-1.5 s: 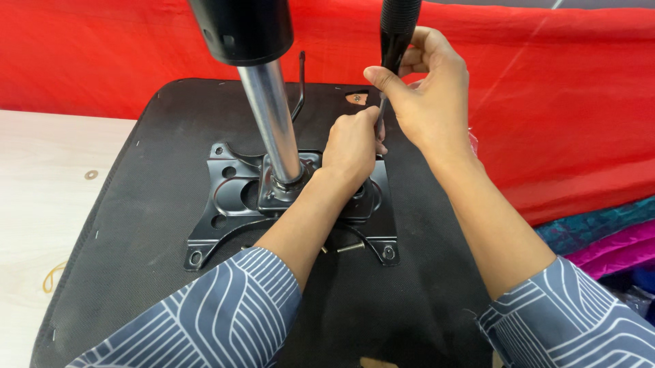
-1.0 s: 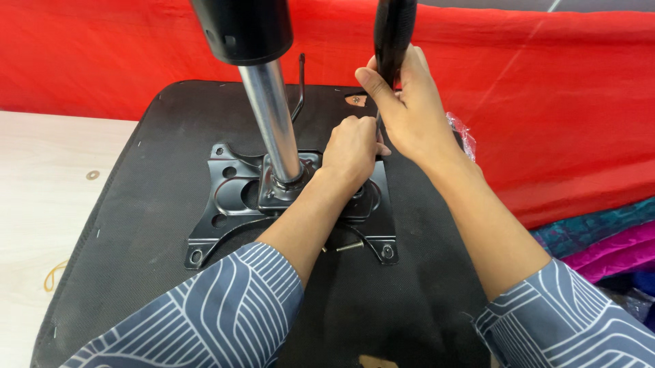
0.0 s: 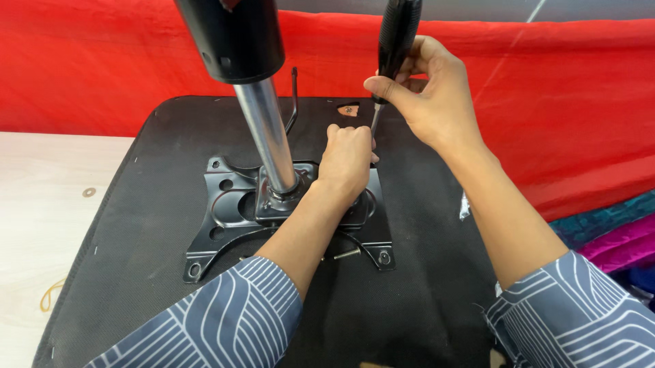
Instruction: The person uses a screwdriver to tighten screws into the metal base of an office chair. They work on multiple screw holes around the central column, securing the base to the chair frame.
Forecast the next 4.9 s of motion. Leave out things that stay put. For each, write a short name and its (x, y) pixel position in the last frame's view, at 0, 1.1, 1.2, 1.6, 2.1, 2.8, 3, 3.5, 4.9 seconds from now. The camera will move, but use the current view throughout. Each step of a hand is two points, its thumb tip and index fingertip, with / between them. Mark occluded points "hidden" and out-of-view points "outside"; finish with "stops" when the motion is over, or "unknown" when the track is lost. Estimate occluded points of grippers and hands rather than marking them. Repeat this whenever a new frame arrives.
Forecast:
black-handled screwdriver: (387, 74) (389, 73) (385, 75) (395, 73) (393, 76) (393, 75) (396, 79) (397, 81) (417, 78)
left hand: (369, 156)/(367, 146) (373, 153)/(364, 142) (374, 155)/(373, 144) (365, 145)/(370, 145) (369, 158)/(369, 124) (378, 138)/(387, 119) (376, 133)/(384, 134) (380, 132)/(382, 133) (378, 132)/(389, 129)
right hand: (365, 83)/(387, 59) (367, 88)/(389, 64) (369, 92)/(388, 63) (383, 79)/(393, 61) (373, 89)/(398, 54) (382, 91)/(395, 53) (386, 93)/(395, 53) (384, 94)/(402, 63) (396, 86)/(416, 62)

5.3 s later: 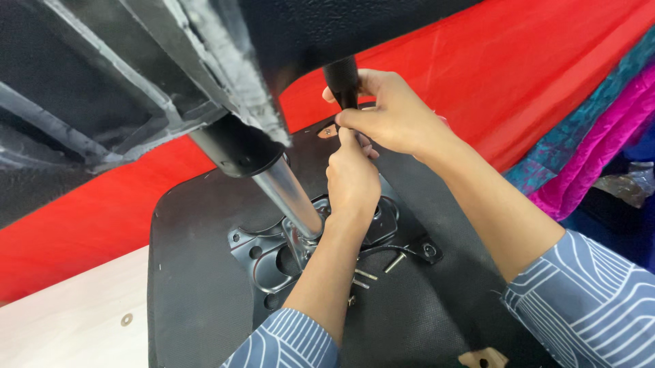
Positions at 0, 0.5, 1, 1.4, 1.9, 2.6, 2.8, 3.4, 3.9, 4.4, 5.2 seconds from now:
black-handled screwdriver: (348, 99) (344, 94) (361, 93) (354, 97) (343, 100) (334, 102) (347, 101) (334, 115) (338, 109) (342, 101) (351, 98)
left hand: (359, 156)/(360, 141) (365, 161)/(365, 145) (366, 148)/(366, 140) (364, 158)/(368, 152) (362, 139)/(367, 145) (360, 147)/(363, 145) (363, 144)/(365, 147) (361, 151)/(360, 154) (359, 142)/(362, 158) (359, 143)/(364, 148) (363, 150)/(360, 154)
right hand: (342, 119)/(333, 96) (337, 106)/(334, 85) (355, 114)/(363, 70) (345, 117)/(354, 76) (344, 112)/(338, 82) (337, 119)/(329, 88) (334, 119)/(356, 94) (321, 132)/(322, 109) (335, 128)/(333, 99) (333, 127)/(342, 103) (348, 118)/(344, 84)

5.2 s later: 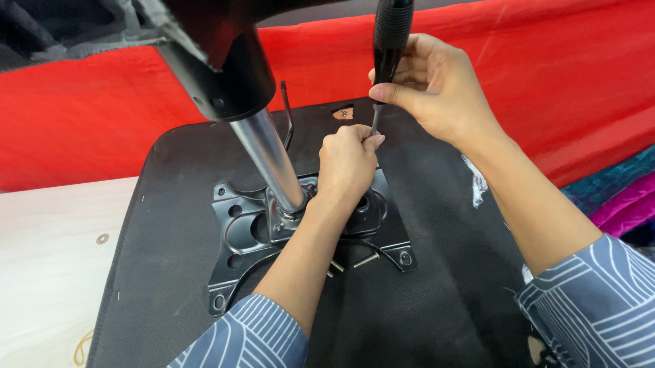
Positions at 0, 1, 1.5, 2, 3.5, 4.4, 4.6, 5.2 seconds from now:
black-handled screwdriver: (384, 76) (379, 77) (373, 75) (371, 83) (376, 72) (379, 93) (381, 86) (365, 74)
left hand: (380, 135)/(376, 139) (375, 138)/(376, 127) (368, 134)/(371, 131) (370, 131)/(373, 137) (363, 145)/(371, 134) (377, 134)/(370, 144) (380, 138)/(370, 143) (375, 137)/(368, 141)
right hand: (374, 94)/(381, 57) (364, 88)/(371, 60) (356, 85)/(378, 68) (353, 67)/(383, 66) (351, 68)/(368, 70) (331, 108)/(352, 80) (336, 103)/(366, 80) (325, 81)/(349, 59)

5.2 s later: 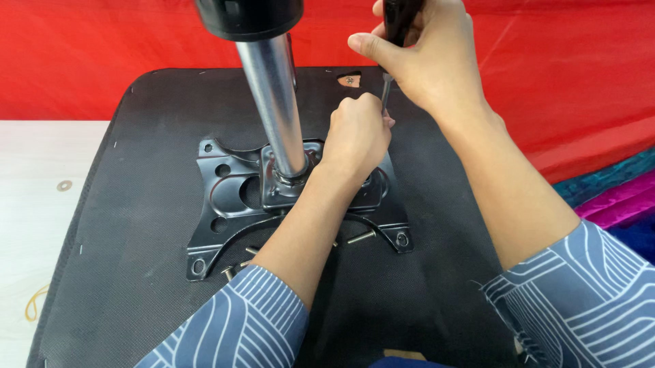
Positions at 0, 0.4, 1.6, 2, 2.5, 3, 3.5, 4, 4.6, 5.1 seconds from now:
black-handled screwdriver: (393, 41) (392, 40) (392, 41) (394, 40) (386, 41) (378, 47) (377, 40) (396, 37) (405, 38) (398, 38)
left hand: (389, 115)/(380, 119) (382, 114)/(379, 116) (379, 115)/(383, 105) (384, 119)/(384, 116) (375, 122)/(378, 121) (375, 116)/(383, 112) (385, 110)/(382, 97) (388, 110)/(384, 108) (387, 108)/(391, 105) (384, 109)/(390, 112)
right hand: (352, 39)/(382, 18) (353, 22)/(380, 21) (386, 30)/(381, 17) (387, 40)/(405, 6) (377, 48)/(390, 8) (363, 61)/(367, 24) (368, 55)/(381, 17) (378, 54)/(399, 20) (391, 39)/(408, 18) (380, 46)/(399, 17)

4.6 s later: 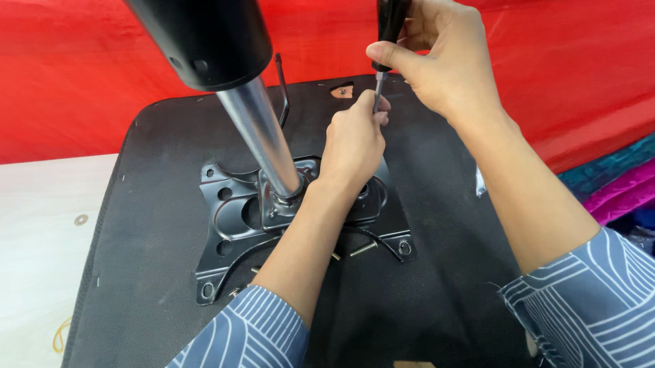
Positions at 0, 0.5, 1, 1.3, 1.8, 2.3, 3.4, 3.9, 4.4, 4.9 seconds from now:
black-handled screwdriver: (386, 44) (379, 45) (381, 42) (386, 43) (372, 48) (378, 47) (376, 44) (371, 51) (383, 44) (383, 44)
left hand: (379, 113)/(383, 109) (375, 114)/(382, 116) (372, 111)/(380, 109) (378, 105)/(382, 104) (377, 101)/(375, 92) (376, 104)/(379, 107) (380, 100)/(378, 110) (368, 122)/(375, 109) (374, 112)/(375, 99) (383, 103)/(375, 108)
right hand: (370, 48)/(385, 25) (360, 55)/(376, 25) (356, 44)/(379, 34) (369, 48)/(388, 32) (365, 55)/(381, 36) (365, 52)/(387, 31) (360, 58)/(383, 38) (343, 56)/(365, 14) (377, 43)/(381, 24) (371, 54)/(391, 45)

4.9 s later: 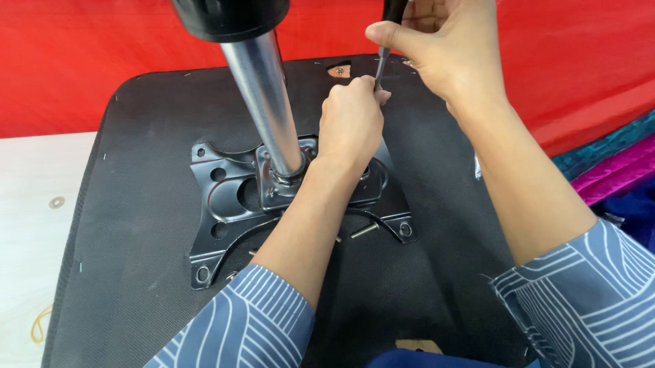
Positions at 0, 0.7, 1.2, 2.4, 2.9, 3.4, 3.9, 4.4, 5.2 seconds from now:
black-handled screwdriver: (389, 27) (403, 33) (394, 25) (377, 20) (375, 21) (383, 18) (389, 22) (376, 20) (376, 24)
left hand: (385, 88)/(376, 94) (398, 97)/(385, 90) (382, 81)/(391, 82) (379, 77)/(389, 69) (385, 86)/(374, 88) (372, 86)/(372, 86) (390, 94)/(364, 93) (379, 82)/(382, 94) (379, 84)/(385, 73)
right hand: (377, 35)/(398, 27) (364, 46)/(388, 5) (385, 34)/outside (371, 31)/outside (362, 33)/outside (380, 14)/(367, 7) (402, 23)/outside (374, 31)/(378, 6) (367, 33)/(372, 5)

